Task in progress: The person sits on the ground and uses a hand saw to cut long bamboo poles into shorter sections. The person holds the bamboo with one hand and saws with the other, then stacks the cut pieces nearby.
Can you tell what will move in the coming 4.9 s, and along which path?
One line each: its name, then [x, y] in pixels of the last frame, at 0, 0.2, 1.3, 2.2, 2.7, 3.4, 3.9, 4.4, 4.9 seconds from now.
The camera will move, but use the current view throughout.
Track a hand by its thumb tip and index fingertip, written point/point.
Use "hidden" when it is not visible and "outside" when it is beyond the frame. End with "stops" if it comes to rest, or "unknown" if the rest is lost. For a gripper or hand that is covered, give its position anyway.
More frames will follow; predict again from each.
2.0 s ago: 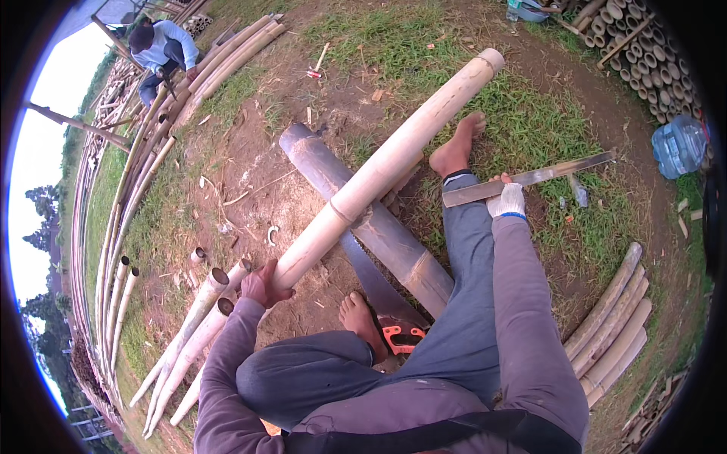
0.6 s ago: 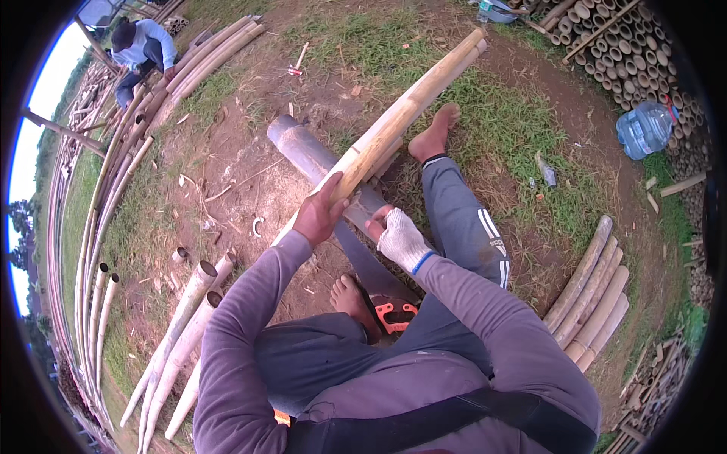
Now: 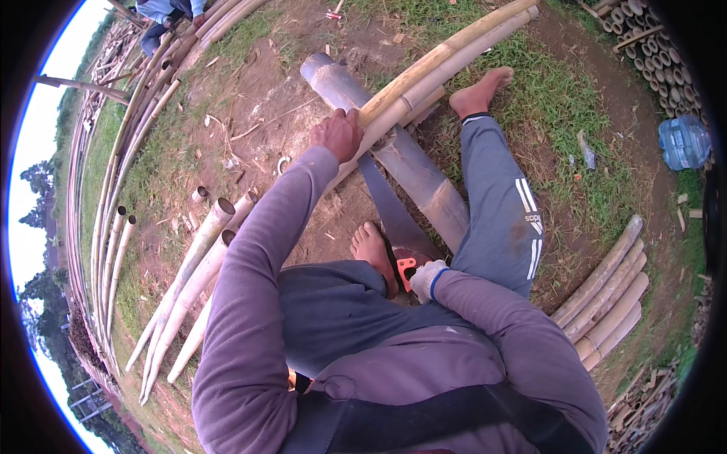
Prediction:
orange-handled hand saw: [400, 230] [395, 229] [413, 243] [398, 237] [382, 215] [372, 204] [404, 235] [358, 199] [328, 168]
flat bamboo measuring strip: [443, 52] [425, 60] [406, 80] [391, 95] [392, 94] [444, 70] [560, 153] [505, 151] [505, 151]
long pale bamboo pole: [345, 168] [336, 176] [333, 171] [327, 180] [328, 179] [349, 174] [349, 174] [296, 201] [292, 209]
left hand: [358, 133]/[348, 119] [354, 136]/[344, 125] [357, 137]/[343, 119] [357, 136]/[346, 118] [357, 135]/[345, 119] [397, 118]/[385, 101] [481, 218]/[494, 178] [297, 222]/[282, 199] [300, 220]/[288, 198]
right hand: [423, 300]/[419, 288] [415, 298]/[415, 288] [423, 322]/[448, 306] [418, 291]/[421, 277] [405, 267]/[416, 256] [394, 260]/[404, 245] [399, 246]/[410, 219] [411, 235]/[415, 206] [375, 191]/[378, 169]

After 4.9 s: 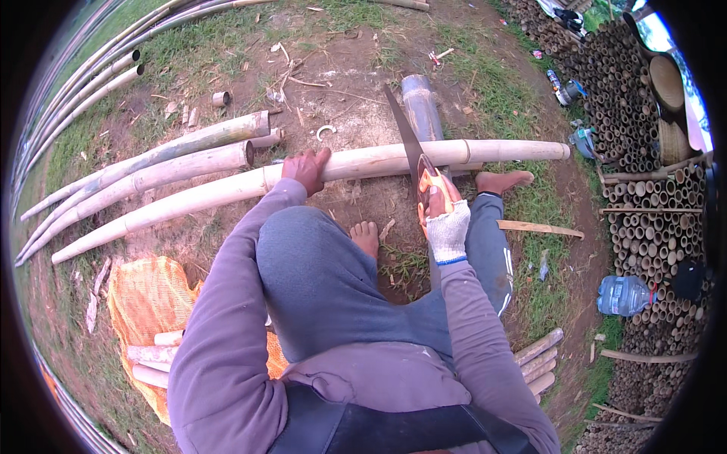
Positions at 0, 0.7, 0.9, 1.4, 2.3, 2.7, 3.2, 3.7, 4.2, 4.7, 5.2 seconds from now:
orange-handled hand saw: [416, 157] [422, 207] [422, 203] [421, 215] [440, 224] [421, 157] [415, 155] [427, 164] [414, 148] stops
long pale bamboo pole: [312, 169] [295, 176] [298, 176] [287, 181] [316, 170] [308, 169] [303, 172] [305, 170] [303, 172] stops
right hand: [434, 196]/[438, 184] [450, 248]/[450, 233] [446, 245]/[447, 229] [459, 265]/[458, 248] [451, 266]/[452, 247] [439, 200]/[439, 187] [434, 198]/[438, 189] [444, 208]/[450, 210] [434, 187]/[438, 190] [428, 178]/[432, 179] [428, 188]/[433, 190]

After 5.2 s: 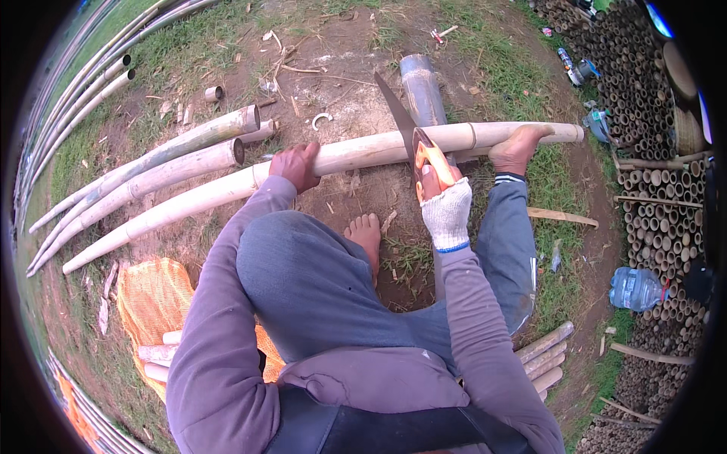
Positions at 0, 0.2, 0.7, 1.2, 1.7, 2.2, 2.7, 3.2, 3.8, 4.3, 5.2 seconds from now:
orange-handled hand saw: [409, 131] [421, 198] [412, 168] [418, 149] [414, 136] [410, 130] [410, 128] [408, 129] [412, 130] [409, 129] [426, 206]
right hand: [429, 179]/[435, 180] [441, 253]/[446, 255] [437, 223]/[443, 227] [432, 200]/[439, 203] [428, 186]/[432, 188] [427, 180]/[432, 182] [427, 170]/[434, 172] [428, 178]/[436, 182] [425, 172]/[432, 177] [425, 174]/[433, 178] [444, 260]/[449, 263]

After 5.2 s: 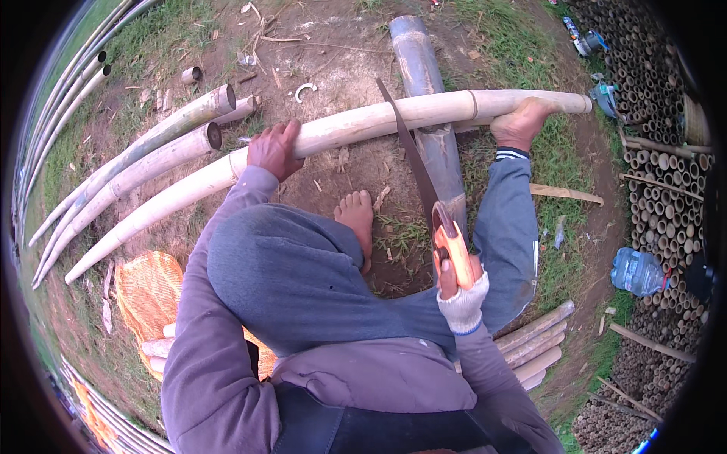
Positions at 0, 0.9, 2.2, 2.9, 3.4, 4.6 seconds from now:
orange-handled hand saw: [425, 191] [425, 192] [406, 138] [405, 123] [398, 113] [432, 217]
right hand: [443, 252]/[449, 254] [444, 260]/[449, 261] [426, 195]/[433, 198] [419, 174]/[426, 179] [415, 171]/[423, 175] [445, 272]/[451, 267]

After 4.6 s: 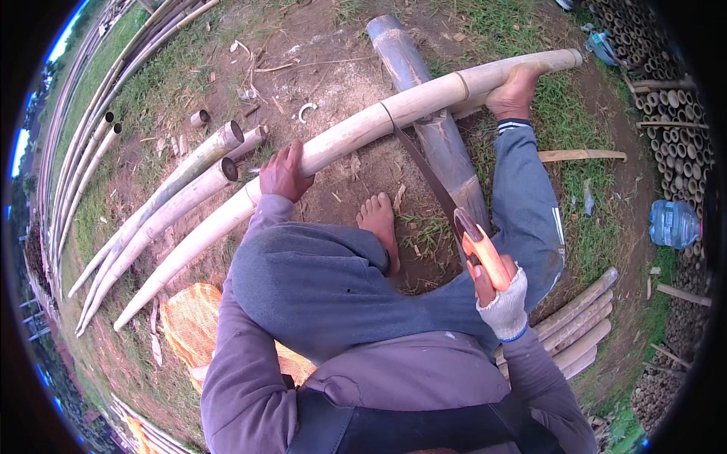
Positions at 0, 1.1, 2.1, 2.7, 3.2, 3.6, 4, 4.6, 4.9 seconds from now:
orange-handled hand saw: [448, 207] [430, 176] [413, 138] [399, 138] [406, 172] stops
long pale bamboo pole: [287, 173] [275, 175] [268, 172] [246, 195] [261, 226] [277, 219] [321, 177] [335, 166] [327, 176]
short pale bamboo section: hidden hidden hidden [478, 85] [478, 85] [480, 92] [592, 224] [537, 400] [544, 389]
left hand: [308, 172]/[299, 143] [305, 172]/[293, 144] [308, 163]/[296, 133] [308, 168]/[296, 137] [327, 207]/[320, 178] [321, 215]/[313, 180] [342, 197]/[331, 164] [373, 200]/[364, 174] [366, 209]/[355, 187]
right hand: [467, 259]/[472, 252] [451, 233]/[458, 222] [432, 193]/[444, 193] [408, 173]/[422, 176] [452, 145]/[467, 142] [476, 80]/[466, 95] [597, 205]/[577, 207] [497, 407]/[506, 418] [506, 399]/[511, 408]

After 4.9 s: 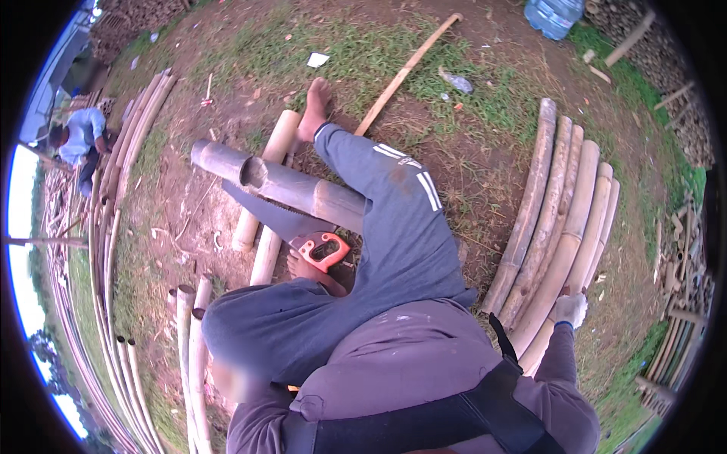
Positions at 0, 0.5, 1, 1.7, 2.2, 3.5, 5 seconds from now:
orange-handled hand saw: [286, 224] [290, 228] [267, 211] [475, 172] [464, 126] [464, 126] [478, 174]
flat bamboo measuring strip: [403, 72] [403, 72] [403, 72] [403, 72] [397, 75] [281, 77] [251, 136]
long pale bamboo pole: [262, 272] [252, 345] [244, 328] [266, 145] [243, 233] [241, 204] [250, 224]
short pale bamboo section: [587, 250] [578, 197] stops
left hand: [303, 269]/[283, 263] [318, 253]/[302, 251] [261, 315]/[238, 304] [271, 65]/[247, 60] [239, 264]/[218, 241] [280, 172]/[259, 156] [246, 191]/[237, 188]
right hand: [564, 291]/[579, 292] [343, 276]/[336, 263] [343, 265]/[328, 240] [471, 226]/[481, 222] [371, 135]/[370, 120] [272, 162]/[270, 157] [481, 234]/[482, 228]

